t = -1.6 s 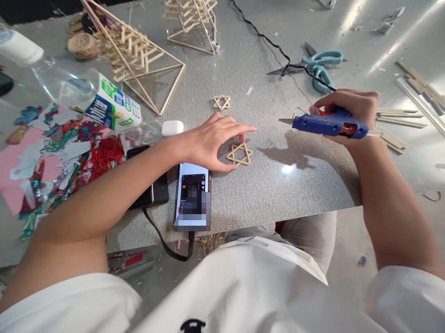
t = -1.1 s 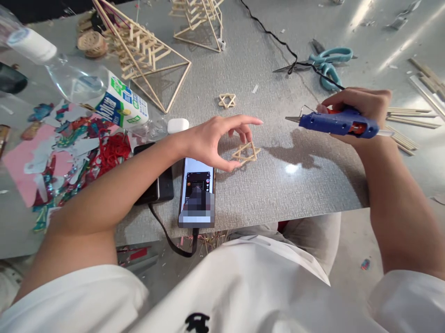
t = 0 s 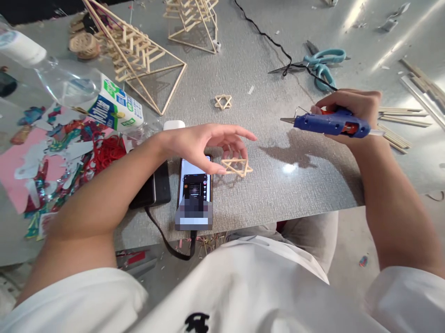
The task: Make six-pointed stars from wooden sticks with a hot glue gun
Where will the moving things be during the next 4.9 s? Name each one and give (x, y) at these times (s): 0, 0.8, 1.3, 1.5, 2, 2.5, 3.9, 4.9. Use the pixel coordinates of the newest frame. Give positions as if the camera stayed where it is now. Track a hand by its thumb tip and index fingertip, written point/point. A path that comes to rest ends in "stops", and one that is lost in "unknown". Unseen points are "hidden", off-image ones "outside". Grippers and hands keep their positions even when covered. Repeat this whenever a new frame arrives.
blue hot glue gun: (332, 124) (329, 125) (328, 125) (328, 125) (328, 126) (329, 124) (306, 155) (304, 134)
larger wooden stick star: (236, 167) (240, 150) (242, 150) (244, 152) (244, 154) (232, 166) (241, 169) (246, 155)
left hand: (226, 176)/(260, 145) (226, 160)/(251, 128) (232, 157)/(251, 129) (239, 163)/(252, 133) (240, 165)/(258, 137) (216, 180)/(225, 150) (226, 176)/(231, 147) (238, 165)/(244, 148)
right hand: (312, 114)/(316, 117) (309, 114)/(315, 119) (308, 114)/(313, 119) (308, 115)/(311, 119) (309, 115)/(313, 119) (309, 112)/(313, 117) (280, 162)/(270, 146) (303, 132)/(298, 121)

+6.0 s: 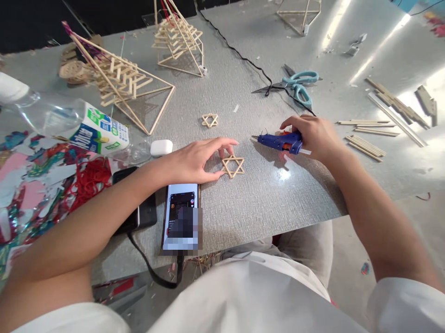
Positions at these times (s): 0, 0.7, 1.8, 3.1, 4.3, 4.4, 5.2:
blue hot glue gun: (282, 142) (283, 141) (283, 140) (300, 127) stops
larger wooden stick star: (233, 166) (235, 166) (232, 166) (231, 148) (231, 153) (231, 152) (223, 147)
left hand: (223, 173)/(237, 148) (223, 170)/(241, 167) (228, 173)/(243, 145) (227, 169)/(232, 143) (221, 155)/(241, 145) (221, 155)/(240, 142) (211, 158)/(236, 139)
right hand: (283, 144)/(281, 131) (284, 145)/(282, 132) (287, 142)/(284, 134) (234, 169)/(226, 134) (230, 153)/(237, 156) (231, 152)/(236, 152) (229, 167)/(232, 134)

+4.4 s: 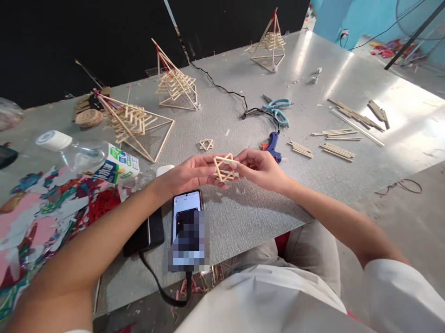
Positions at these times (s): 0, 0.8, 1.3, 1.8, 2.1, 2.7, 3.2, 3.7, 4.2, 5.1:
larger wooden stick star: (226, 168) (219, 165) (218, 163) (220, 162) (225, 168) (228, 164) (228, 163) (228, 163) (227, 163) (229, 172)
left hand: (218, 172)/(233, 159) (210, 174)/(228, 158) (210, 172)/(227, 156) (209, 167)/(227, 154) (210, 167)/(232, 158) (221, 167)/(234, 158) (224, 168)/(235, 161) (221, 165)/(235, 160) stops
right hand: (226, 168)/(230, 168) (225, 181)/(225, 154) (225, 179)/(225, 151) (228, 181)/(230, 147) (231, 162)/(230, 168) (229, 162)/(236, 167) (229, 163)/(236, 167) (230, 161)/(237, 168) (232, 160)/(235, 166) (230, 166)/(240, 168)

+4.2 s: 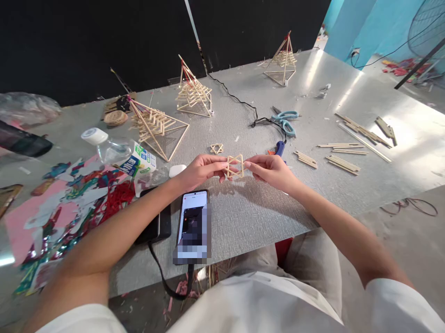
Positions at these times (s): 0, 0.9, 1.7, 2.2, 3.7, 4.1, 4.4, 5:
left hand: (231, 165)/(239, 164) (231, 167)/(240, 172) (233, 177)/(243, 167) (235, 179)/(244, 170) (232, 164)/(241, 161) (238, 176)/(245, 174) (237, 177)/(245, 170) (233, 170)/(243, 169)
right hand: (240, 163)/(242, 170) (238, 169)/(246, 172) (243, 159)/(246, 170) (240, 166)/(245, 172) (243, 160)/(248, 172) (243, 162)/(244, 168) (246, 156)/(247, 171) (242, 162)/(248, 167)

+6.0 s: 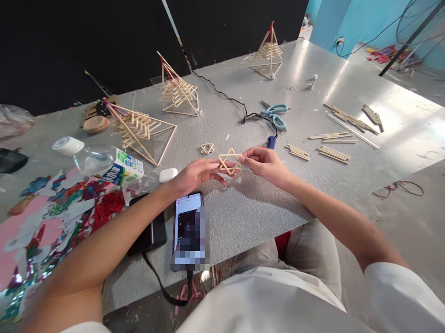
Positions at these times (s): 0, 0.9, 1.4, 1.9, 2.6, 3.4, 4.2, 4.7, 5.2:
larger wooden stick star: (230, 162) (224, 172) (230, 172) (230, 168) (236, 164) (233, 171) (235, 176) (233, 174) (231, 173)
left hand: (219, 164)/(234, 166) (223, 162)/(220, 174) (227, 185)/(232, 182) (231, 179)/(230, 175) (223, 164)/(222, 171) (220, 170)/(217, 176) (228, 176)/(230, 172) (229, 180)/(222, 183) (219, 170)/(222, 179)
right hand: (233, 158)/(241, 162) (233, 184)/(229, 179) (234, 181)/(235, 181) (234, 178)/(232, 171) (243, 155)/(252, 164) (236, 181)/(241, 183) (229, 176)/(232, 179) (224, 182)/(236, 185) (229, 182)/(227, 183)

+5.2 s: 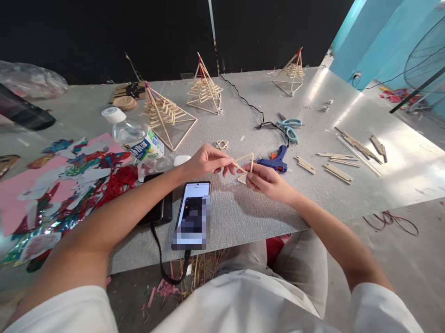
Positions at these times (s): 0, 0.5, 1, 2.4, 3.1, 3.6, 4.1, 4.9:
larger wooden stick star: (245, 169) (248, 176) (247, 172) (240, 176) (242, 173) (247, 171) (255, 162) (257, 166)
left hand: (235, 163)/(235, 173) (231, 161)/(222, 171) (230, 161)/(229, 165) (243, 172)/(240, 179) (240, 167)/(238, 175) (246, 167)/(244, 175) (252, 156)/(250, 165) (251, 168)/(251, 172)
right hand: (242, 176)/(238, 178) (241, 180)/(243, 178) (250, 180)/(248, 180) (245, 174)/(247, 172) (247, 170)/(244, 169) (249, 166)/(248, 168) (263, 158)/(258, 159) (258, 160)/(262, 163)

